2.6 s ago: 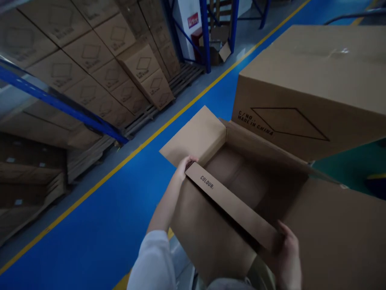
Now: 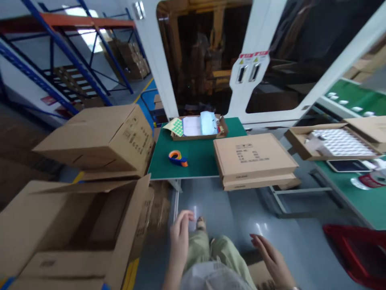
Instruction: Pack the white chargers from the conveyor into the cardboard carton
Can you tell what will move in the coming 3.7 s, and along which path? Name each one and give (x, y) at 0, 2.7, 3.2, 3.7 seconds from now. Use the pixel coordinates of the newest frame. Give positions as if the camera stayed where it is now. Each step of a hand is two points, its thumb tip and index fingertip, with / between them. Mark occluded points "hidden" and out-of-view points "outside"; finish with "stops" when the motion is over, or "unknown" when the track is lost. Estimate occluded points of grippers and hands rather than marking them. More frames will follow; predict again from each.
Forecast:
flat brown box marked COLOUR: (253, 156) outside (47, 229) (101, 223)
right hand: (253, 238)/(246, 235) (125, 204)/(125, 223) unknown

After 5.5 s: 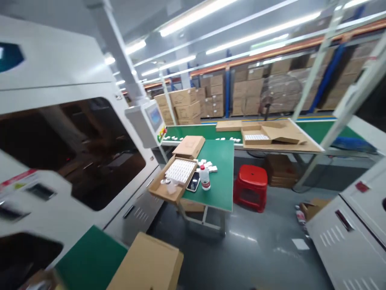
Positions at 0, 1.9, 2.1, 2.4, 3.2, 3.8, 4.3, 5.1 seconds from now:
pair of white chargers: hidden (230, 136) (230, 136) (235, 136) (235, 139) (244, 132) (252, 128) hidden
pair of white chargers: hidden (239, 136) (239, 136) (240, 138) (239, 140) (251, 131) (257, 131) (252, 135)

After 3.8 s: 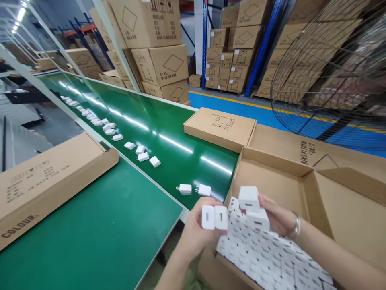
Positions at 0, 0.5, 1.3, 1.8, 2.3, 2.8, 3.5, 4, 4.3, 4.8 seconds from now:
pair of white chargers: (215, 217) (256, 243) hidden hidden hidden hidden hidden hidden hidden hidden
pair of white chargers: (253, 208) (278, 228) (256, 201) hidden hidden hidden hidden hidden hidden hidden
white charger: (185, 188) (185, 188) (185, 188) (203, 200) (207, 218) (222, 208) hidden hidden hidden hidden
white charger: (204, 190) (204, 190) (204, 190) (204, 190) (212, 198) (282, 230) hidden hidden hidden hidden
open cardboard carton of chargers: (274, 222) (274, 222) (274, 222) (274, 222) (274, 222) (274, 222) (274, 222) (269, 228) (270, 221) (255, 227)
left hand: (227, 229)/(220, 206) (267, 252)/(267, 232) unknown
right hand: (253, 195)/(234, 201) (283, 221)/(249, 217) (257, 200)/(252, 195) (232, 190)/(230, 182) (211, 193)/(206, 189) (286, 228)/(275, 218) (314, 233)/(296, 223) (316, 232)/(296, 212) (292, 163)/(296, 165) (261, 169)/(262, 160)

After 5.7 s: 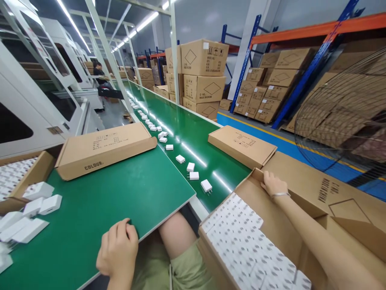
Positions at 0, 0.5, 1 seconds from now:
left hand: (126, 226)/(126, 219) (124, 226)/(126, 221) (198, 181)/(199, 180)
right hand: (262, 180)/(265, 177) (263, 178)/(265, 175) (208, 189)/(213, 187)

